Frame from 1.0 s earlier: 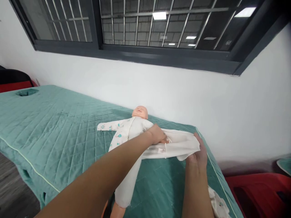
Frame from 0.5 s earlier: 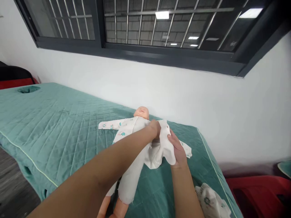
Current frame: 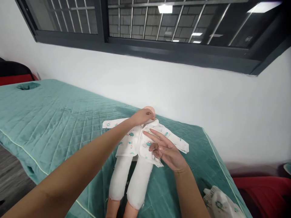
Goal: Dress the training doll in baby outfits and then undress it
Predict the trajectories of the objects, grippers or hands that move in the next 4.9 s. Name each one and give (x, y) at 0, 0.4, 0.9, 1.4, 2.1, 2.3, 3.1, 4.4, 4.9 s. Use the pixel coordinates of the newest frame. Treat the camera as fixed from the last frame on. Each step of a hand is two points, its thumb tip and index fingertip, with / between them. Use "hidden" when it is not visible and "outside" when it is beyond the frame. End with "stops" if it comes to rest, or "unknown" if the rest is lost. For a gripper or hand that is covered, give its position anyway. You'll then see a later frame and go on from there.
baby training doll: (136, 150) (136, 150) (136, 150) (136, 150) (136, 150) (136, 150) (136, 150) (136, 150) (143, 143)
white printed baby jacket: (140, 140) (143, 139) (141, 137) (140, 137) (139, 137) (140, 138) (139, 139) (139, 139) (147, 133)
left hand: (157, 117)/(155, 120) (151, 121)/(155, 117) (135, 117)/(138, 117) (126, 125)/(129, 125) (117, 150)/(120, 144) (118, 157)/(120, 145) (112, 157)/(116, 152) (121, 136)/(123, 137) (137, 121)/(143, 123)
right hand: (158, 146)/(152, 129) (159, 144)/(152, 132) (162, 132)/(163, 126) (153, 134)/(153, 125) (153, 171)/(156, 156) (151, 165)/(153, 159) (158, 173)/(162, 165) (161, 158)/(160, 157) (160, 131)/(154, 128)

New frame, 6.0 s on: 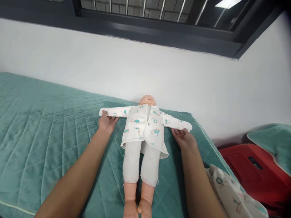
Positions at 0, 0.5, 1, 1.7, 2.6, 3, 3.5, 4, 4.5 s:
white printed baby pants: (236, 196) (236, 196) (236, 196) (236, 196) (236, 196) (236, 196) (207, 190) (158, 166) (106, 175)
left hand: (104, 110)/(109, 108) (100, 111)/(104, 108) (94, 112)/(93, 110) (146, 137)/(145, 133) (106, 125)/(102, 123) (100, 146)/(97, 141) outside/(157, 198) unknown

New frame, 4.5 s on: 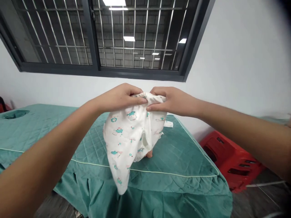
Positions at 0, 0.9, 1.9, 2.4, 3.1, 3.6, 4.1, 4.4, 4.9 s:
white printed baby pants: (133, 132) (149, 142) (141, 157) (144, 157) (143, 158) (141, 167) (144, 162) (145, 158) (143, 148)
left hand: (146, 103)/(142, 105) (145, 120)/(147, 122) (144, 130)/(150, 135) (146, 137)/(148, 135) (150, 140)/(150, 140) (153, 152)/(152, 151) (155, 142)/(156, 142) (152, 134)/(153, 135) (155, 125)/(152, 127)
right hand: (148, 108)/(152, 103) (145, 108)/(148, 116) (144, 138)/(142, 135) (148, 141)/(144, 143) (152, 144)/(148, 144) (151, 157)/(150, 152) (158, 148)/(157, 143) (158, 139)/(158, 139) (158, 131)/(157, 128)

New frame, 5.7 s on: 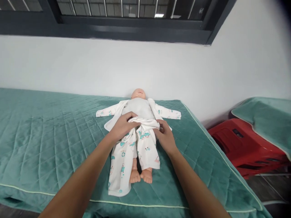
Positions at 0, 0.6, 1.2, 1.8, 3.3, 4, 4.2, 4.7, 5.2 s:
white printed baby pants: (135, 149) (132, 149) (131, 147) (131, 145) (136, 175) (136, 172) (136, 171) (134, 162) (133, 150)
left hand: (141, 123)/(140, 121) (131, 122)/(133, 120) (128, 121)/(127, 119) (130, 129)/(130, 125) (119, 183)/(116, 183) (119, 167)/(118, 169) (116, 161)/(117, 162) (114, 138)/(116, 135) (121, 123)/(122, 118)
right hand: (154, 128)/(154, 122) (130, 122)/(135, 125) (129, 130)/(129, 124) (130, 125)/(130, 125) (133, 152)/(133, 151) (130, 151)/(135, 147) (131, 151)/(133, 147) (129, 148)/(127, 142) (131, 135)/(128, 131)

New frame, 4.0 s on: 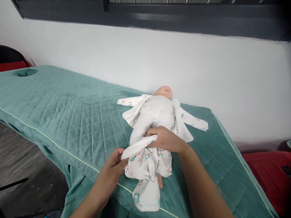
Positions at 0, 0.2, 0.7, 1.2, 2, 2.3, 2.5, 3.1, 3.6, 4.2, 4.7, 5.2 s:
white printed baby pants: (147, 168) (147, 166) (145, 157) (147, 145) (149, 143) (149, 144) (150, 144) (150, 145) (150, 143) stops
left hand: (132, 156)/(130, 158) (130, 149)/(130, 151) (131, 128)/(133, 126) (140, 116)/(142, 112) (140, 116)/(142, 113) (139, 116)/(142, 113) (139, 116)/(142, 114) (139, 117)/(142, 114) (140, 116)/(143, 115) (157, 114)/(153, 113) (148, 104)/(145, 108) (141, 116)/(144, 112)
right hand: (145, 145)/(150, 144) (146, 146)/(148, 142) (145, 142)/(143, 136) (149, 130)/(146, 126) (151, 124)/(155, 127) (161, 123)/(159, 127) (168, 122)/(165, 124) (170, 132)/(173, 133) (175, 116)/(178, 119) (172, 114)/(174, 117) (173, 115)/(175, 118) (174, 119)/(175, 122)

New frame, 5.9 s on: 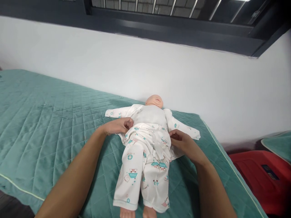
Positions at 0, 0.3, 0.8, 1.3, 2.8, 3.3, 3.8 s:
left hand: (129, 133)/(131, 127) (130, 127)/(132, 124) (132, 127)/(132, 128) (135, 130)/(135, 130) (139, 130)/(138, 129) (144, 127)/(145, 123) (141, 126)/(144, 123)
right hand: (168, 137)/(169, 138) (167, 138)/(169, 138) (168, 137)/(169, 137) (165, 140)/(164, 136) (167, 139)/(164, 139) (164, 135)/(159, 129) unknown

